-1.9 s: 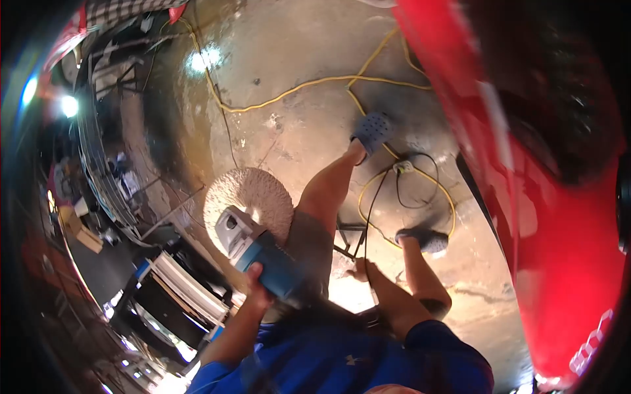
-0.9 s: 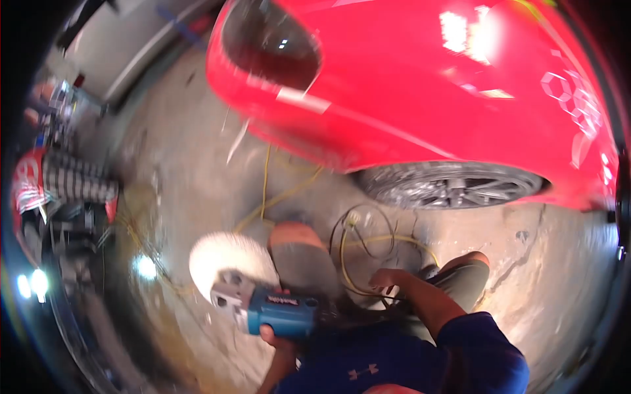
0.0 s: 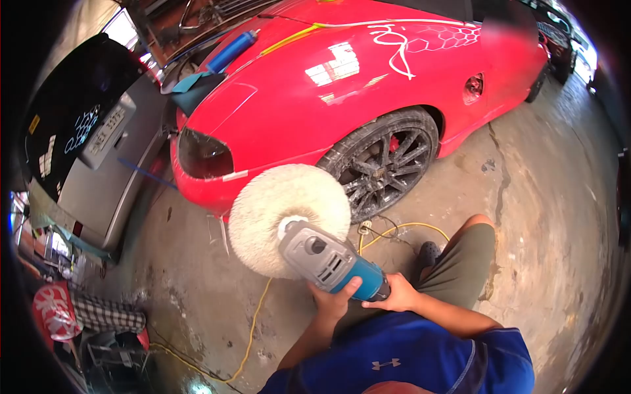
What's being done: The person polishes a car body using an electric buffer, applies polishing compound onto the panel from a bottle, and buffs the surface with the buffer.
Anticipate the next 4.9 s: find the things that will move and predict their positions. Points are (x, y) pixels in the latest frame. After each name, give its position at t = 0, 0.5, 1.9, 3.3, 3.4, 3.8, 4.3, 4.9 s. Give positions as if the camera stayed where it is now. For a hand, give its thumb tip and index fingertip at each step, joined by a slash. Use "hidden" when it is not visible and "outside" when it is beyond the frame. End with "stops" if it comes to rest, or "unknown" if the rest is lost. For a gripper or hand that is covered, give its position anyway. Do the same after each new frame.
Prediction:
teal electric buffer with white wool pad: (317, 252) (366, 216) (447, 137) (462, 108) (464, 108) (435, 114) (392, 138) (467, 104)
left hand: (355, 278)/(334, 251) (406, 253)/(382, 224) (473, 161)/(446, 141) (464, 129)/(446, 125) (445, 187)/(434, 162) (354, 297)/(350, 291) (415, 160)/(404, 153) (487, 109)/(479, 112)
right hand: (364, 306)/(368, 288) (386, 286)/(389, 269) (434, 214)/(434, 215) (460, 169)/(465, 167) (466, 165)/(468, 168) (444, 188)/(449, 180) (415, 222)/(429, 189) (472, 165)/(469, 164)

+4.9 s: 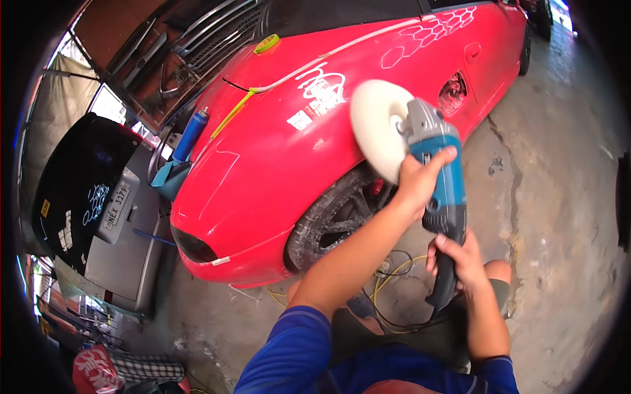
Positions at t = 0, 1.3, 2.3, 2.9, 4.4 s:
teal electric buffer with white wool pad: (426, 150) (337, 182) (392, 202) (347, 241) (381, 214)
left hand: (453, 151)/(447, 151) (345, 198)/(353, 183) (424, 222)/(399, 205) (385, 254)/(365, 230) (413, 234)/(392, 213)
right hand: (437, 236)/(439, 227) (395, 277)/(409, 213) (402, 275)/(417, 247) (395, 285)/(394, 251) (402, 268)/(410, 243)

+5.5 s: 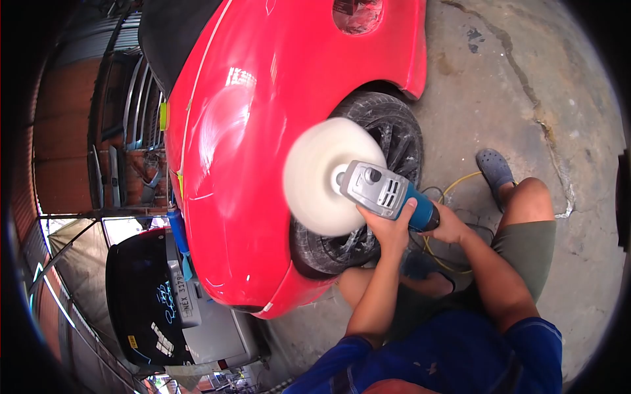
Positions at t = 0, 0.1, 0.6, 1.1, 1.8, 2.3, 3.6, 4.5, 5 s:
teal electric buffer with white wool pad: (367, 189) (362, 201) (343, 247) (345, 262) (376, 172) (372, 180) (347, 257) (368, 180) (331, 241)
left hand: (412, 199)/(369, 185) (408, 210)/(364, 197) (384, 255)/(355, 233) (378, 271)/(355, 243) (417, 185)/(376, 171) (415, 189)/(372, 178) (380, 264)/(357, 237) (410, 195)/(369, 185) (375, 253)/(336, 237)
right hand: (420, 235)/(419, 202) (419, 240)/(416, 207) (421, 250)/(403, 220) (421, 253)/(400, 228) (421, 228)/(422, 196) (420, 232)/(419, 199) (424, 249)/(404, 224) (419, 260)/(420, 233) (405, 280)/(404, 249)

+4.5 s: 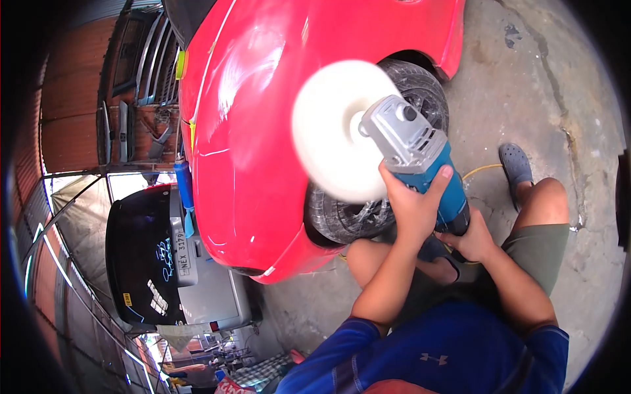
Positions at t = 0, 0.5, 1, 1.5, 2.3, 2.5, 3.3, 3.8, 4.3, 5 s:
teal electric buffer with white wool pad: (400, 146) (353, 206) (334, 247) (353, 196) (387, 143) (378, 155) (333, 224) (324, 256) (367, 166) (315, 250)
left hand: (447, 167)/(402, 151) (402, 224)/(358, 202) (366, 269)/(355, 230) (398, 222)/(378, 179) (432, 176)/(425, 154) (420, 190)/(416, 161) (373, 243)/(354, 208) (343, 281)/(345, 237) (401, 197)/(382, 169) (332, 276)/(337, 231)
right hand: (439, 240)/(443, 213) (424, 259)/(426, 226) (430, 276)/(421, 235) (434, 251)/(440, 203) (440, 243)/(443, 208) (436, 245)/(442, 206) (419, 270)/(420, 228) (422, 287)/(404, 236) (426, 258)/(440, 200) (415, 286)/(398, 233)

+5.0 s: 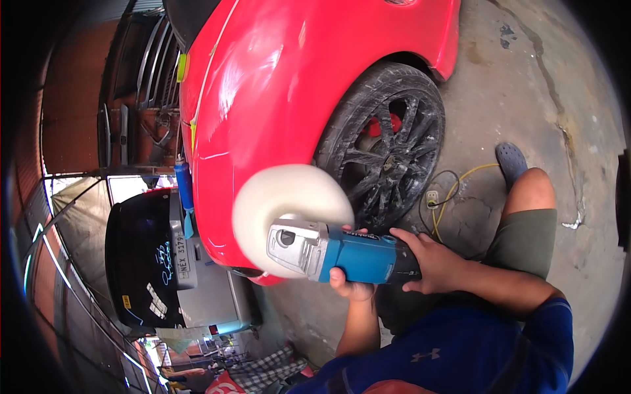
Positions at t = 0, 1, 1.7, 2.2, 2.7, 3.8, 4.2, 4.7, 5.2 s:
teal electric buffer with white wool pad: (312, 246) (367, 158) (319, 220) (361, 140) (394, 103) (327, 210) (310, 246) (319, 253) (409, 122)
left hand: (329, 271)/(333, 228) (404, 185)/(377, 159) (324, 266)/(338, 216) (376, 175)/(395, 136) (426, 135)/(407, 115) (361, 246)/(357, 209) (345, 274)/(350, 235) (336, 288)/(352, 241) (439, 146)/(409, 130)
right hand: (412, 282)/(394, 229) (432, 226)/(429, 166) (376, 280)/(359, 206) (416, 209)/(409, 126) (445, 169)/(423, 126) (384, 268)/(365, 204) (369, 289)/(351, 229) (375, 293)/(355, 237) (436, 177)/(427, 145)

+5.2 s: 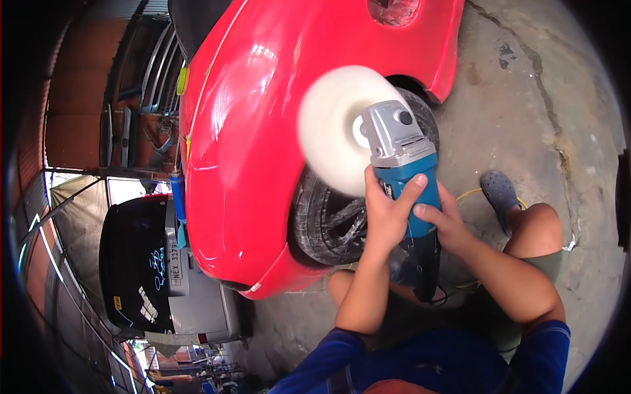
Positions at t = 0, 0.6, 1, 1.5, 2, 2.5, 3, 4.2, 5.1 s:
teal electric buffer with white wool pad: (392, 152) (329, 249) (383, 164) (327, 240) (307, 274) (342, 188) (391, 137) (320, 193) (294, 245)
left hand: (420, 177)/(393, 158) (368, 267)/(356, 242) (420, 192)/(384, 172) (364, 263)/(338, 240) (328, 301)/(340, 266) (373, 220)/(358, 185) (421, 166)/(401, 144) (347, 227)/(344, 186) (321, 275)/(324, 238)
right hand: (416, 209)/(410, 174) (383, 286)/(364, 230) (410, 224)/(405, 185) (368, 291)/(363, 233) (358, 316)/(342, 261) (388, 251)/(391, 183) (428, 195)/(422, 153) (372, 250)/(366, 185) (350, 291)/(339, 230)

